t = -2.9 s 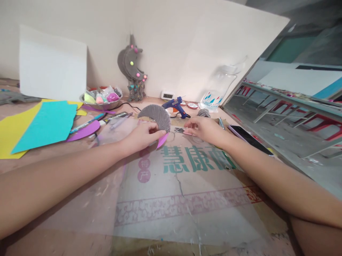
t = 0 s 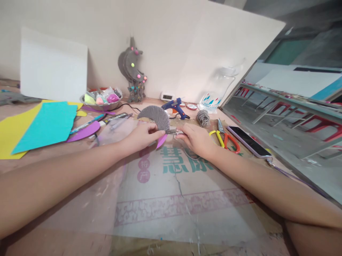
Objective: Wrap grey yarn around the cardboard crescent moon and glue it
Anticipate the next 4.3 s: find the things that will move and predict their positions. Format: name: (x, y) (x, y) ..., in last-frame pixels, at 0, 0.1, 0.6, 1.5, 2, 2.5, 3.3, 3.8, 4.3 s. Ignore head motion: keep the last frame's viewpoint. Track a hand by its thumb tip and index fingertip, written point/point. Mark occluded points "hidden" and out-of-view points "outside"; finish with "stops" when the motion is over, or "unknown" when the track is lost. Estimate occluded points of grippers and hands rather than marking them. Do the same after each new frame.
right hand: (175, 137)/(176, 131) (175, 136)/(176, 131) (175, 136)/(176, 132) (176, 135)/(177, 130) (176, 134)/(176, 130) (177, 134)/(176, 131) (178, 133)/(177, 130) (182, 128)/(179, 122) (181, 130)/(178, 129)

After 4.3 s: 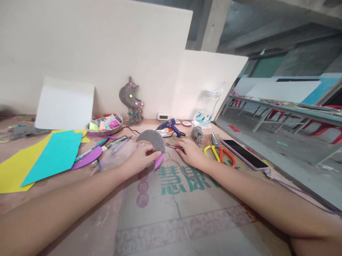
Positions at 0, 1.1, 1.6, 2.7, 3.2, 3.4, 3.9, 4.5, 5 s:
small metal thread snips: (172, 146) (173, 147) (174, 145) (171, 152) stops
right hand: (177, 149)/(174, 147) (175, 150)/(172, 143) (181, 145)/(177, 143) (172, 155)/(170, 149) stops

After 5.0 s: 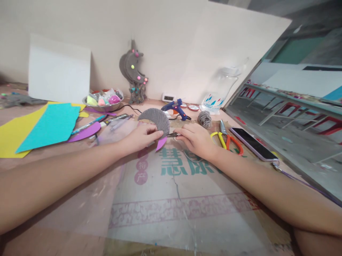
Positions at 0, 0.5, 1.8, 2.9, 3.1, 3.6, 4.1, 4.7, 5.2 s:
yarn-wrapped crescent moon: (160, 119) (160, 119) (160, 119) (163, 119) (162, 119) (162, 119) (166, 124) stops
small metal thread snips: (174, 134) (174, 136) (178, 125) (178, 130) (176, 129) (176, 131) hidden hidden hidden
left hand: (164, 132)/(153, 139) (163, 133)/(153, 139) (164, 133)/(153, 140) (164, 134)/(155, 140) (164, 133)/(154, 139) (164, 135)/(156, 141) (167, 139)/(156, 146) (167, 145)/(162, 148) (167, 144)/(163, 146)
right hand: (177, 137)/(174, 132) (177, 138)/(174, 133) (181, 129)/(178, 122) (178, 133)/(173, 126) (179, 131)/(175, 126) (178, 132)/(174, 132) (171, 138)/(173, 143) stops

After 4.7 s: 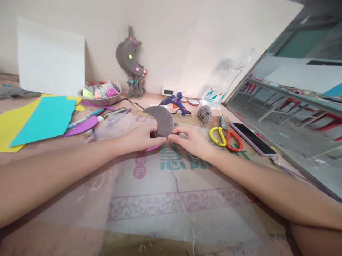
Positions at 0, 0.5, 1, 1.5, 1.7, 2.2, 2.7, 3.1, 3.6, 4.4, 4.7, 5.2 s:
yarn-wrapped crescent moon: (164, 119) (165, 117) (164, 115) stops
left hand: (166, 140)/(161, 143) (166, 138)/(163, 141) (164, 134)/(160, 139) (166, 130)/(156, 135) (166, 130)/(156, 135) (163, 130)/(158, 135) (163, 130)/(157, 136) (163, 131)/(157, 136) (163, 131)/(157, 136) (163, 131)/(157, 136) (163, 132)/(159, 137) (163, 132)/(160, 137)
right hand: (168, 137)/(171, 141) (170, 135)/(172, 139) (180, 125)/(179, 121) (182, 125)/(178, 124) (186, 121)/(181, 120) (178, 133)/(173, 124) (178, 131)/(174, 125) stops

